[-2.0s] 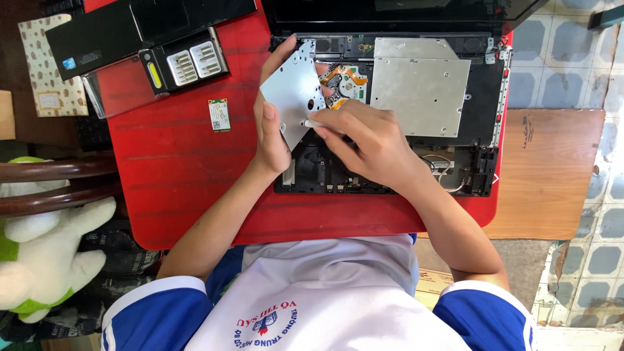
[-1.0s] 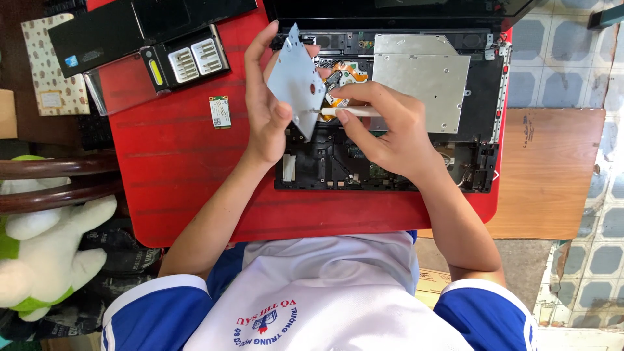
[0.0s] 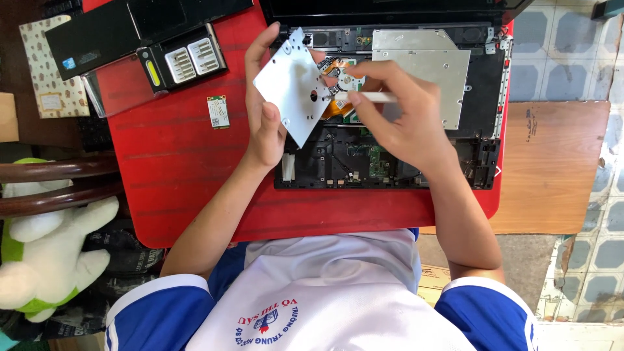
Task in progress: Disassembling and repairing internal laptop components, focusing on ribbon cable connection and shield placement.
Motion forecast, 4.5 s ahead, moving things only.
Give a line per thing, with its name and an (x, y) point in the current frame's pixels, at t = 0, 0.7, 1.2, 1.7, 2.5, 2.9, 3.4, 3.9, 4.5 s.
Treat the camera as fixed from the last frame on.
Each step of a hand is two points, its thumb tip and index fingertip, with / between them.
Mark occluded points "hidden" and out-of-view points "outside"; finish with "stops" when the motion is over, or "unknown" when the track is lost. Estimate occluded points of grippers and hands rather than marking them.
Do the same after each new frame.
small perforated metal shield plate: (293, 88) (296, 89) (291, 88) (289, 87) (297, 75) (328, 81) (341, 97) (338, 94) (337, 89)
white-handled precision screwdriver: (369, 97) (354, 100) (369, 96) (356, 97) (387, 79) (414, 62) (407, 66) (406, 69) (401, 72)
left hand: (270, 108)/(277, 32) (276, 111)/(279, 33) (266, 110)/(276, 32) (265, 100)/(278, 33) (295, 107)/(258, 18) (324, 126)/(300, 34) (342, 136)/(331, 59) (340, 130)/(324, 52) (341, 125)/(320, 47)
right hand: (353, 93)/(352, 77) (339, 104)/(332, 86) (351, 92)/(348, 77) (346, 100)/(335, 83) (369, 77)/(367, 63) (395, 54)/(392, 53) (390, 65)/(381, 54) (390, 68)/(385, 55) (385, 68)/(382, 58)

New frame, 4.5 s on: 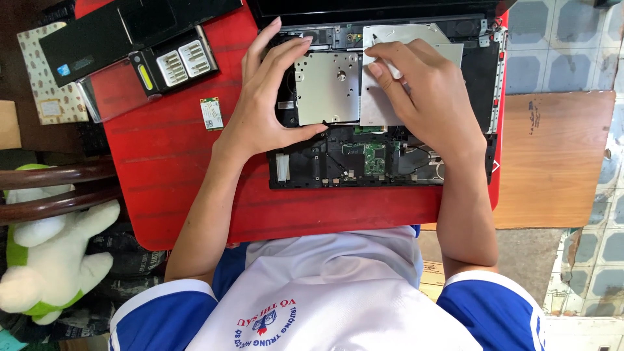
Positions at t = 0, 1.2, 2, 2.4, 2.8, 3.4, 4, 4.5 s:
small perforated metal shield plate: (328, 88) (324, 87) (329, 88) (328, 86) (328, 86) (323, 86) (320, 88) (309, 85)
silver optical drive: (409, 77) (409, 77) (409, 77) (409, 77) (404, 71) (395, 69) (379, 66) (368, 73)
white-handled precision screwdriver: (392, 68) (381, 86) (432, 62) (494, 46) (471, 69) (469, 63) (466, 56) (440, 62)
left hand: (334, 124)/(308, 46) (306, 94)/(282, 34) (352, 127)/(349, 82) (355, 131)/(351, 82) (356, 131)/(352, 83) (344, 120)/(350, 88) (336, 121)/(325, 61) (318, 121)/(322, 55)
right hand: (375, 65)/(372, 55) (357, 86)/(359, 85) (404, 48)/(403, 76) (465, 33)/(463, 32) (435, 61)/(463, 76) (436, 51)/(465, 80) (426, 52)/(430, 28) (404, 55)/(406, 57)

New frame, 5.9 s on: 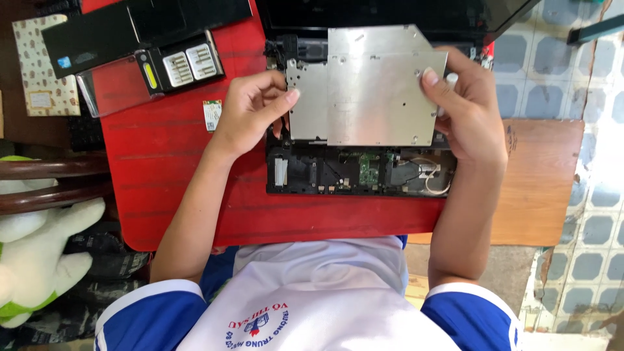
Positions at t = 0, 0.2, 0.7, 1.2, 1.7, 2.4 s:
silver optical drive: (383, 90) (383, 89) (362, 95) (352, 98) (353, 98) (362, 91)
white-handled precision screwdriver: (450, 81) (449, 82) (425, 92) (414, 96) (417, 98) (552, 92)
left hand: (298, 95)/(290, 110) (299, 94)/(292, 107) (300, 94)/(277, 117) (299, 97)/(293, 109) (309, 107)/(305, 99) (320, 120)/(304, 106)
right hand: (423, 70)/(413, 61) (420, 71)/(412, 67) (394, 84)/(395, 81) (388, 90)/(382, 82) (388, 91)/(387, 89) (504, 95)/(497, 73)

